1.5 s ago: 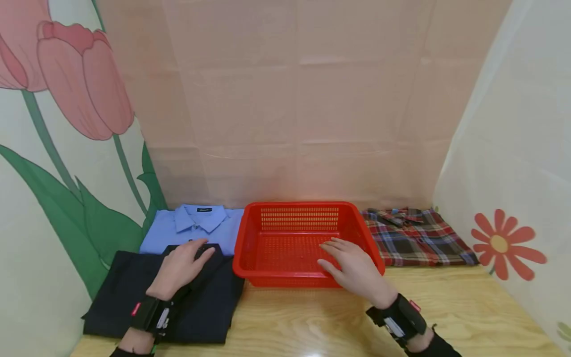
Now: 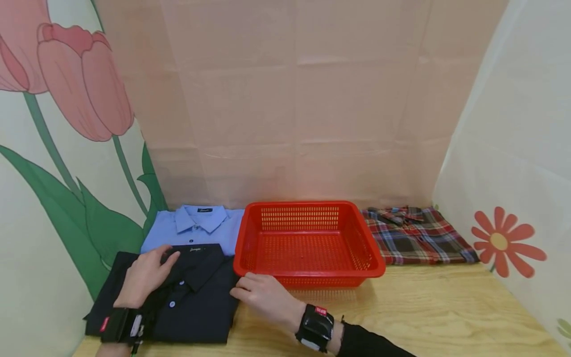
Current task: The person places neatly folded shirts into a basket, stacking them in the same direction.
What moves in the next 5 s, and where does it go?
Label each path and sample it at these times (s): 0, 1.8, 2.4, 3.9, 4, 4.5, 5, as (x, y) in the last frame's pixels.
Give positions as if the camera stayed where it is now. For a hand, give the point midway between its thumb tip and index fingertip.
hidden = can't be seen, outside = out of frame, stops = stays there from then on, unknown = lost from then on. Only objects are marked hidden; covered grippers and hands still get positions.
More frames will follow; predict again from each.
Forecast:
folded black shirt: (172, 295) (172, 295) (172, 295) (176, 291) (176, 290) (177, 277) (183, 262)
left hand: (190, 250) (148, 271) (152, 274) (151, 287) (151, 287) (153, 270) (153, 256)
right hand: (250, 295) (251, 311) (242, 309) (219, 288) (218, 284) (218, 267) (233, 244)

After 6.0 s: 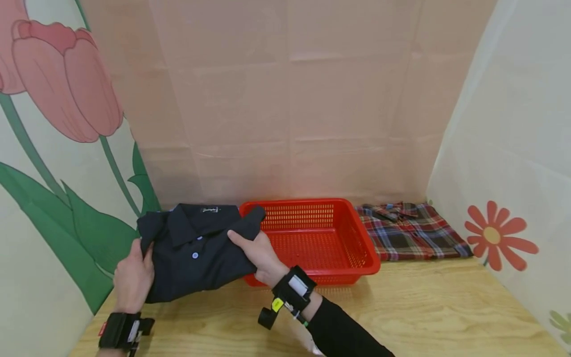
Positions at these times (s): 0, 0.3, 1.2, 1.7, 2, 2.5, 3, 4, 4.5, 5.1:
folded black shirt: (196, 251) (202, 249) (231, 242) (255, 236) (266, 232) (268, 233) (279, 229) (296, 232) (299, 235) (299, 237)
left hand: (162, 245) (166, 243) (193, 237) (214, 225) (225, 221) (229, 221) (238, 217) (273, 226) (279, 231) (283, 237)
right hand: (246, 230) (250, 236) (285, 231) (310, 225) (321, 223) (323, 224) (334, 222) (347, 224) (352, 227) (352, 234)

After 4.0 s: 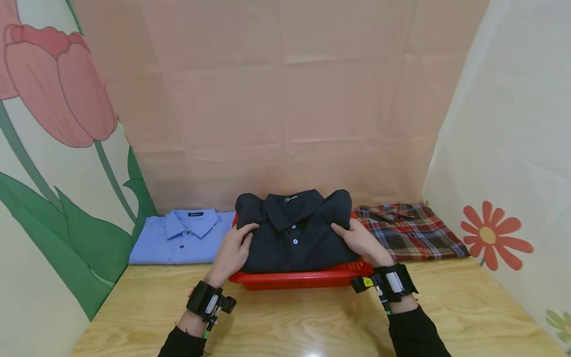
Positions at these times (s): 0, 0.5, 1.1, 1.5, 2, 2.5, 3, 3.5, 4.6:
left hand: (271, 229) (277, 234) (281, 240) (283, 243) (281, 247) (278, 251) (275, 258) (273, 262) (278, 251)
right hand: (345, 226) (350, 229) (350, 236) (355, 241) (358, 226) (346, 240) (343, 255) (342, 259) (336, 247)

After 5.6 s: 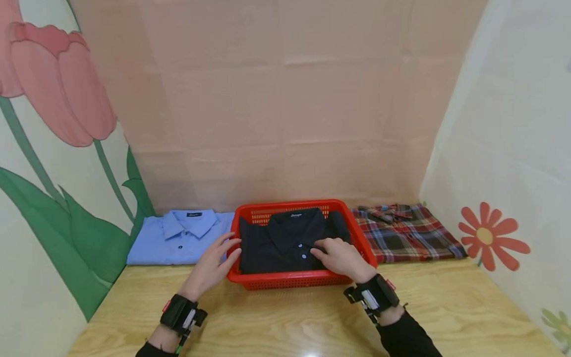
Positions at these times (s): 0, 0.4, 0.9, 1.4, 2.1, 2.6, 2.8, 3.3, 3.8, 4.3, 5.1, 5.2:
folded light blue shirt: (182, 239) (182, 239) (182, 239) (182, 239) (180, 242) (177, 249) (178, 250) (178, 250) (178, 250) (178, 250) (177, 256) (177, 256)
left hand: (256, 246) (249, 244) (224, 247) (209, 259) (209, 263) (201, 265) (194, 261) (187, 259) (184, 260) (199, 270) (164, 260) (158, 262)
right hand: (327, 249) (316, 250) (305, 250) (289, 255) (254, 261) (235, 267) (228, 273) (210, 290) (210, 295) (212, 289) (220, 279) (221, 278)

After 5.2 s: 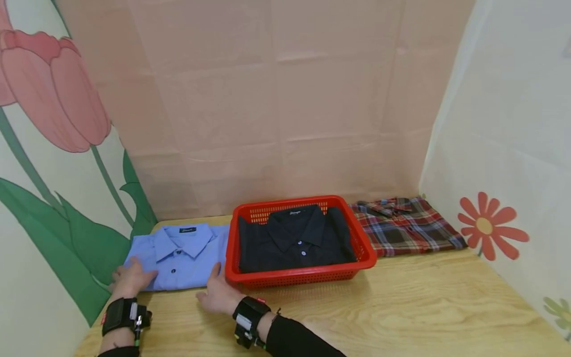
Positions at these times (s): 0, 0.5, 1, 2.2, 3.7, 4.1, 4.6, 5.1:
folded light blue shirt: (178, 258) (177, 258) (179, 264) (174, 273) (186, 239) (198, 236) (211, 237) (222, 230)
right hand: (222, 278) (225, 274) (232, 264) (208, 268) (221, 236) (235, 234) (249, 233) (268, 227)

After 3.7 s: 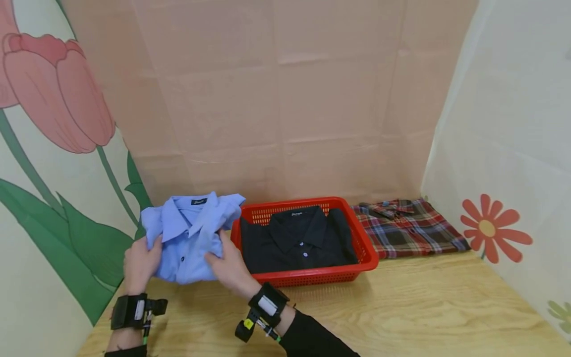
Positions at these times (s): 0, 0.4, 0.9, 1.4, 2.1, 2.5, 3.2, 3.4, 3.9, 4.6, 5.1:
folded light blue shirt: (189, 240) (200, 236) (213, 237) (225, 231) (246, 231) (258, 232) (269, 232) (273, 229) (281, 231) (291, 236) (293, 240)
left hand: (173, 243) (184, 237) (197, 237) (207, 231) (229, 233) (243, 233) (253, 232) (258, 233) (265, 234) (273, 228) (270, 227)
right hand: (224, 237) (237, 235) (251, 234) (270, 228) (296, 225) (310, 226) (324, 225) (330, 223) (338, 224) (345, 226) (347, 228)

